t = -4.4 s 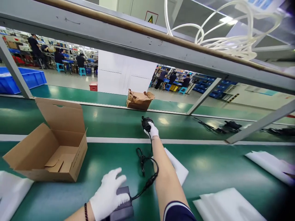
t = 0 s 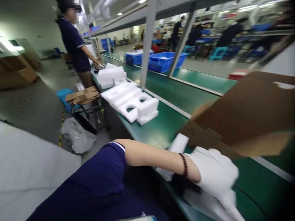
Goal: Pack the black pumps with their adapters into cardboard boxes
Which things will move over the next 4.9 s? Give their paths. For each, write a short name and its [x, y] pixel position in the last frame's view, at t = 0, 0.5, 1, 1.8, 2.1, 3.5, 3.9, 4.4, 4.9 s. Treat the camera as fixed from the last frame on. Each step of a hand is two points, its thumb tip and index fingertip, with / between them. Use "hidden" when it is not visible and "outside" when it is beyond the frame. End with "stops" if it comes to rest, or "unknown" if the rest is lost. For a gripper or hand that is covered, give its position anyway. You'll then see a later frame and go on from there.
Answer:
brown cardboard box: [240, 123] [240, 123] [240, 123] [240, 123] [240, 123] [240, 123] [240, 123] [240, 123] [238, 131]
black pump: [184, 183] [176, 181] [189, 164] [193, 174] [192, 174] [228, 131] [239, 136] stops
black power adapter: hidden hidden outside outside outside outside [233, 212] [293, 199] hidden
white foam insert: [207, 206] [195, 197] [204, 196] [217, 194] [215, 190] [251, 138] [255, 139] stops
white foam insert: [175, 150] [168, 150] [184, 165] [188, 165] [186, 166] hidden [262, 134] stops
left hand: outside/[212, 182] [229, 204]/[209, 184] [222, 173]/[221, 166] [213, 165]/[212, 163] [205, 165]/[203, 164] [209, 115]/[213, 117] [206, 207]/[231, 204] [286, 216]/outside [233, 142]/[242, 111]

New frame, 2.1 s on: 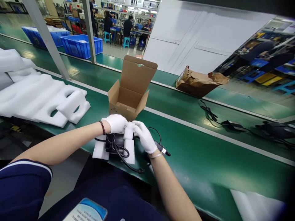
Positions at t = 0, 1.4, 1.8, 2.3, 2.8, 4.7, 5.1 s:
brown cardboard box: [130, 93] [130, 93] [130, 93] [130, 93] [132, 99] [142, 108] [142, 108]
black pump: [116, 144] [128, 101] [129, 103] stops
black power adapter: [159, 149] [159, 149] [140, 148] [144, 130] outside hidden [141, 107]
white foam insert: [129, 144] [138, 101] stops
white foam insert: [101, 146] hidden [122, 102] stops
left hand: [123, 131]/[124, 131] [117, 94]/[121, 94] [130, 157]/[139, 144] [143, 141]/[148, 130] [131, 108]/[130, 85] [152, 130]/[147, 120] [148, 123]/[153, 126]
right hand: [133, 129]/[132, 124] [138, 103]/[137, 96] [154, 158]/[157, 160] [143, 140]/[158, 125] outside/[268, 56] unknown

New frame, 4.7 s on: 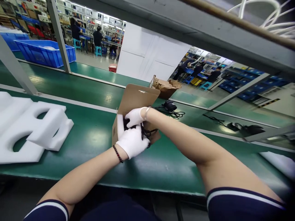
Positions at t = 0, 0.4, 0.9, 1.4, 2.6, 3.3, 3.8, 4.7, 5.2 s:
black power adapter: hidden [132, 118] [137, 122] [129, 121] [122, 123] [123, 125] [123, 125] [122, 124] [124, 123]
left hand: [147, 139]/[139, 129] [142, 133]/[146, 134] [134, 127]/[150, 113] [127, 118]/[134, 120] [124, 114]/[124, 116] [115, 126]/[128, 123] [117, 123]/[127, 121] unknown

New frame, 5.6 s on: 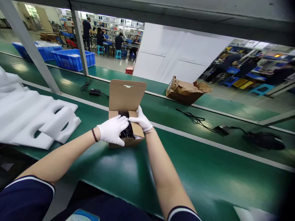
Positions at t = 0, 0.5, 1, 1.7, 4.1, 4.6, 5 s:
brown cardboard box: [126, 117] [127, 131] [127, 131] [126, 129] [106, 87] stops
brown cardboard box: hidden hidden hidden hidden [184, 214] [96, 154] [115, 183]
left hand: [124, 143]/[128, 126] [121, 133]/[108, 116] [121, 144]/[120, 136] [125, 146]/[117, 137] [126, 184]/[130, 142] unknown
right hand: [132, 114]/[134, 103] [139, 139]/[135, 121] [134, 143]/[136, 134] [128, 145]/[126, 142] [146, 131]/[199, 100] [130, 107]/[125, 111] unknown

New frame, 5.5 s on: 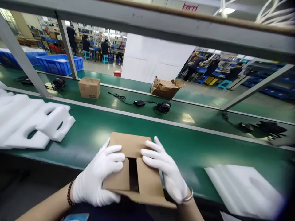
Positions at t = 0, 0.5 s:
brown cardboard box: [134, 169] [132, 159]
left hand: [119, 212]/[126, 170] [115, 159]/[110, 137]
right hand: [159, 194]/[144, 163] [146, 173]/[153, 157]

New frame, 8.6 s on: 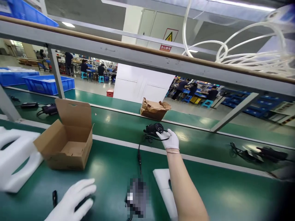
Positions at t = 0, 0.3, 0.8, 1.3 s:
black pump: [155, 130] [118, 149] [71, 196] [71, 185]
white foam insert: [165, 189] [165, 189] [168, 190] [91, 211]
left hand: [89, 201]/[96, 189] [102, 174]/[99, 143] [51, 187]/[65, 173] [52, 180]/[64, 159]
right hand: [167, 128]/[163, 128] [143, 153]/[136, 153] [154, 168]/[162, 178] [105, 180]/[96, 189]

